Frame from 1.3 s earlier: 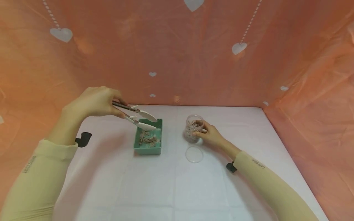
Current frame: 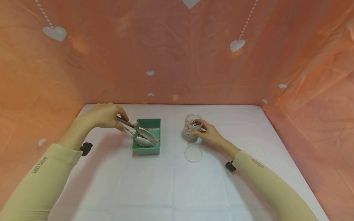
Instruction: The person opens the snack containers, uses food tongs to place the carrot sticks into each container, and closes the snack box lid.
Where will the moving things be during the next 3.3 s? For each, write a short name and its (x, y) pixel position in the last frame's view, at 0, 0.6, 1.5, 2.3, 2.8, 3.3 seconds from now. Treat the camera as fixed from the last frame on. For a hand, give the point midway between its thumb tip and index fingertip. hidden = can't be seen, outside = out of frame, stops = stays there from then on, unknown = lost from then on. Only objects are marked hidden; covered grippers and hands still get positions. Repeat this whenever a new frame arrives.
metal tongs with white tips: (135, 130) (133, 131) (131, 123) (135, 128) (136, 130) (137, 130)

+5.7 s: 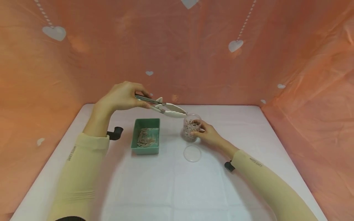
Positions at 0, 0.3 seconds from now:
metal tongs with white tips: (159, 105) (171, 107)
left hand: (149, 103) (160, 104)

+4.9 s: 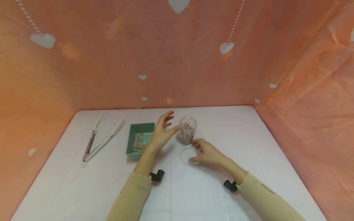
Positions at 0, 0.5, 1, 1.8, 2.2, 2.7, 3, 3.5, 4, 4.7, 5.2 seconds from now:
round clear plastic lid: (189, 156) (189, 156) (189, 156) (200, 130) (190, 124) (188, 123) (188, 123) (191, 123) (192, 125) (192, 126) (190, 123)
left hand: (174, 119) (181, 125) (182, 126) (182, 127) (183, 127) (183, 128) (183, 127) (185, 128) (183, 131) (184, 130) (183, 127)
right hand: (189, 151) (187, 156) (187, 156) (196, 129) (188, 124) (186, 123) (186, 124) (189, 123) (190, 126) (188, 128) (191, 120)

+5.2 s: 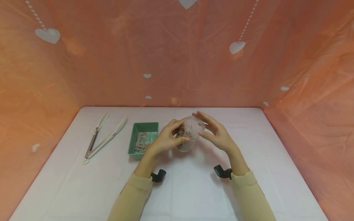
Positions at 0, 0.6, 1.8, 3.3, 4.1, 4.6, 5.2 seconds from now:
round clear plastic lid: (195, 126) (196, 127) (194, 127) (194, 129) (192, 126) (190, 129) (187, 131)
left hand: (187, 129) (188, 130) (187, 131) (187, 132) (186, 130) (185, 134) (182, 135)
right hand: (196, 122) (195, 124) (193, 126) (193, 129) (190, 126) (190, 127) (188, 128)

